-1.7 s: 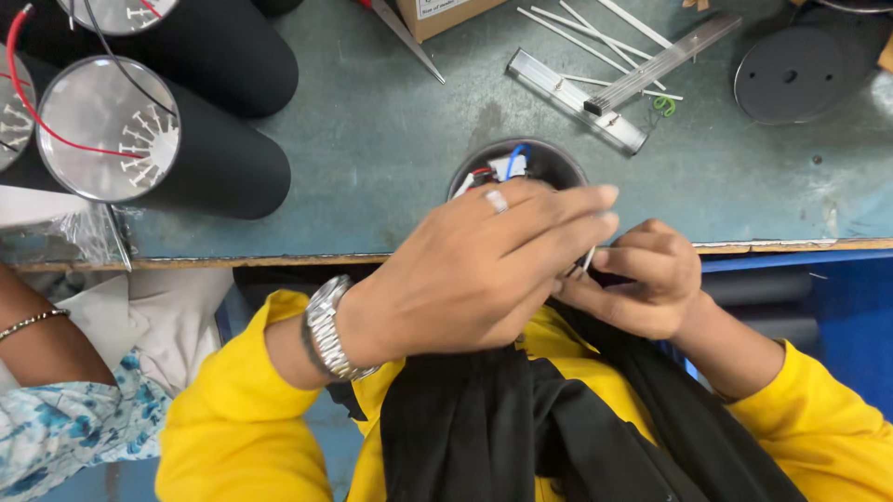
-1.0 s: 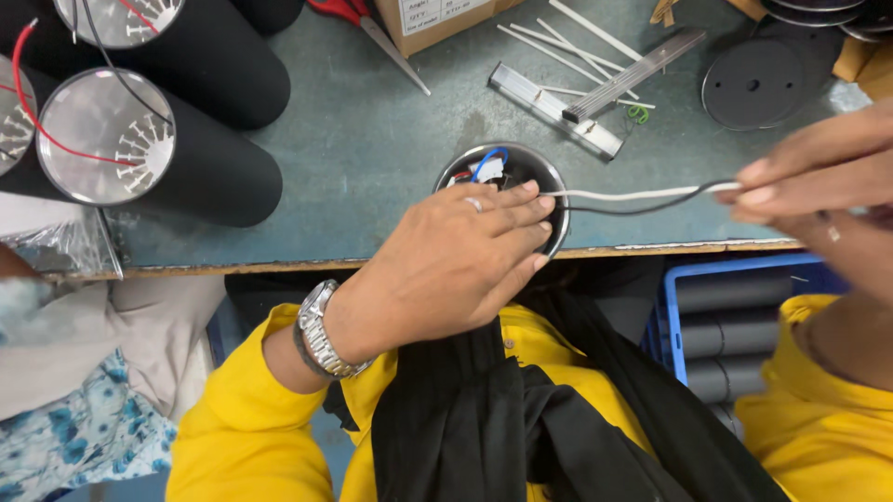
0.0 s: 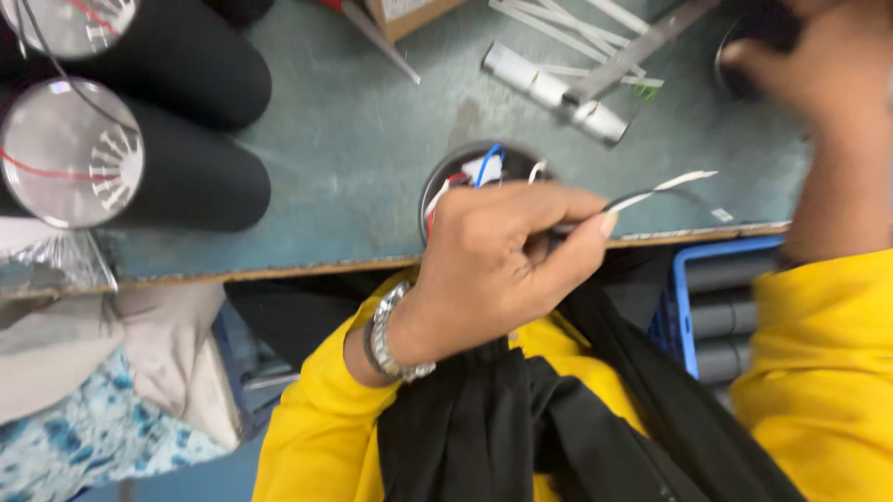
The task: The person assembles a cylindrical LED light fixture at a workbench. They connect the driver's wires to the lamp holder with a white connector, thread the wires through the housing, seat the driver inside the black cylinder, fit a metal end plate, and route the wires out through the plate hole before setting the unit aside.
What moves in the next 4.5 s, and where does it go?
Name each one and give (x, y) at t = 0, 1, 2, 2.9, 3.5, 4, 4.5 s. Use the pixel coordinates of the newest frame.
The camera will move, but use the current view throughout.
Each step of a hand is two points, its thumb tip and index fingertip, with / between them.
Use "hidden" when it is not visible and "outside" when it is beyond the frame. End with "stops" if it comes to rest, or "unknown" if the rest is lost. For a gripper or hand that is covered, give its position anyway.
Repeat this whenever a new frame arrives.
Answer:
black cylindrical lamp housing: (481, 181) (481, 181) (481, 181) (481, 181) (481, 181) (481, 181) (489, 208)
round metal end plate: (756, 56) (726, 150) (618, 191) (517, 162) (469, 148) (476, 136) (498, 168)
left hand: (600, 224)/(596, 213) (563, 224)/(557, 212) (575, 200)/(563, 191) (462, 111)/(483, 124) (442, 161)/(432, 147) (455, 231)/(442, 215) (508, 265)/(458, 200)
right hand: (715, 55)/outside (764, 208)/(744, 64) (688, 265)/(647, 145) unknown

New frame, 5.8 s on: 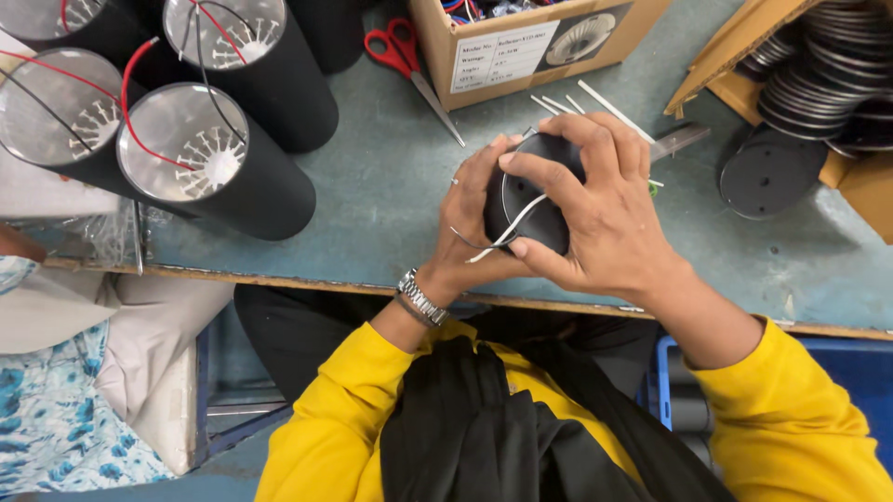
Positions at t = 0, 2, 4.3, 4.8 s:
black cylindrical lamp housing: (530, 202) hidden (529, 187) (547, 236)
round metal end plate: (539, 195) hidden hidden (606, 225)

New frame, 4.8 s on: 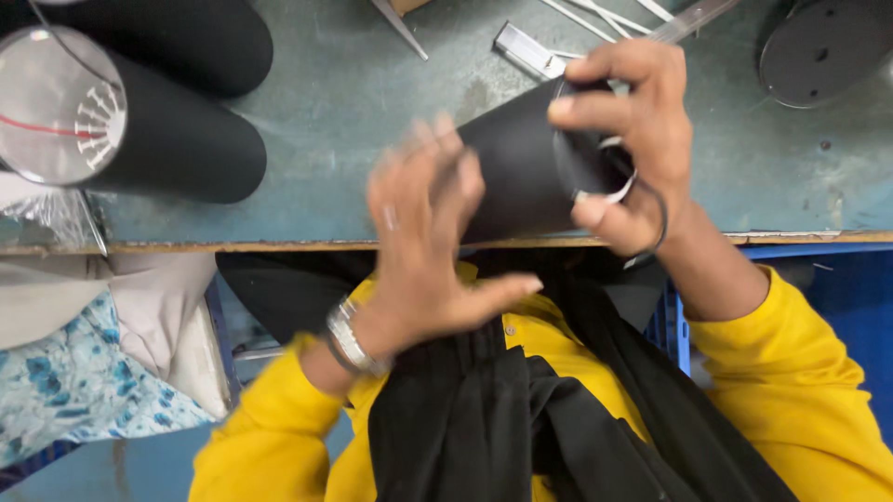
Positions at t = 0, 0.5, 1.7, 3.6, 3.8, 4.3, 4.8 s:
black cylindrical lamp housing: (519, 165) (496, 98) (477, 117) (561, 135) (524, 150) (547, 185) (497, 152)
round metal end plate: (593, 142) (571, 72) (548, 89) (642, 121) (636, 142) (653, 199) (523, 144)
left hand: (537, 278)/(499, 169) (524, 146)/(501, 2) (531, 176)/(472, 94) unknown
right hand: (573, 207)/(562, 108) (536, 119)/(541, 30) (524, 134)/(515, 57) (633, 138)/(658, 72) (632, 171)/(640, 100) (658, 202)/(666, 153) (667, 234)/(781, 110)

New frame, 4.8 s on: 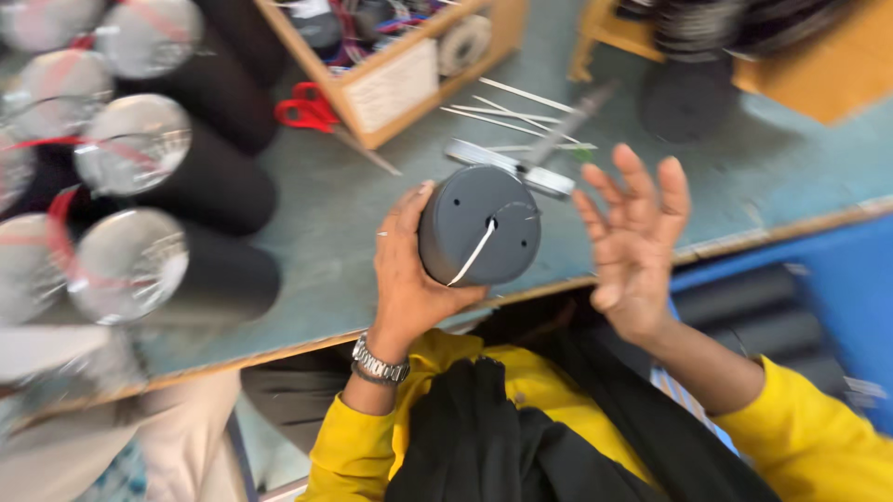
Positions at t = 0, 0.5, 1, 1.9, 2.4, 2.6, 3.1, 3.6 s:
black cylindrical lamp housing: (467, 234) (437, 228) (462, 223) (490, 238) (508, 250) (519, 236) (869, 490) outside
round metal end plate: (486, 224) (441, 221) (479, 216) (551, 238) (541, 273) hidden hidden hidden
left hand: (485, 280)/(433, 189) (466, 276)/(390, 184) (468, 279)/(443, 166) (517, 284)/(497, 190) (494, 299)/(502, 235) (552, 287)/(477, 192) (509, 330)/(520, 316) (318, 279)/(338, 254)
right hand: (607, 264)/(653, 163) (593, 161)/(604, 127) (515, 274)/(486, 216) (548, 295)/(527, 246) (543, 318)/(549, 264) (588, 361)/(669, 282) (865, 479)/outside (830, 501)/outside

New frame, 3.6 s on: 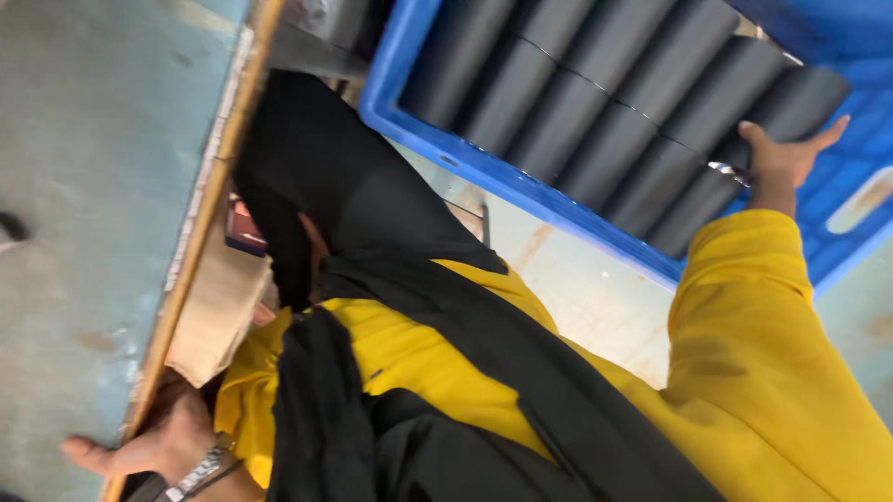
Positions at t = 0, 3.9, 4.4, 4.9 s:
left hand: (60, 437)/(83, 366) (18, 452)/outside (0, 416)/outside outside

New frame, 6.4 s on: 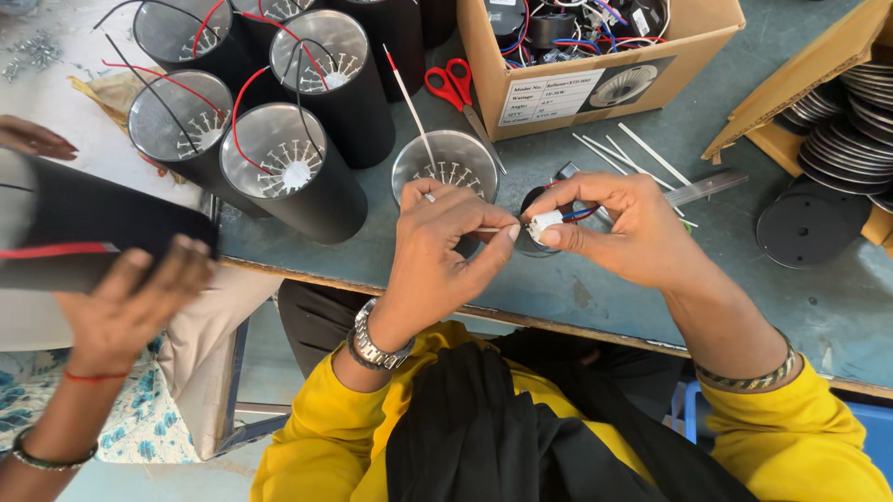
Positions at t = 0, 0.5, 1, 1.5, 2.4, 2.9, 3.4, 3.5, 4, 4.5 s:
black LED driver with wires and white connectors: (544, 212) (542, 215) (539, 221) (538, 228) (601, 226) (586, 229) (561, 221) (561, 219) (550, 206) (683, 207)
left hand: (509, 233)/(506, 233) (516, 236)/(512, 235) (413, 106)/(408, 96) (404, 135)/(425, 137) (549, 240)/(545, 240) (550, 247)/(545, 245) (522, 219)/(515, 219) (499, 201)/(492, 201) (445, 196)/(439, 185) (511, 283)/(481, 205)
right hand: (545, 239)/(535, 216) (533, 242)/(535, 221) (549, 256)/(533, 217) (594, 158)/(574, 131) (595, 245)/(579, 215) (577, 249)/(586, 196) (591, 249)/(596, 146) (598, 225)/(610, 126) (534, 240)/(527, 179) (663, 222)/(685, 180)

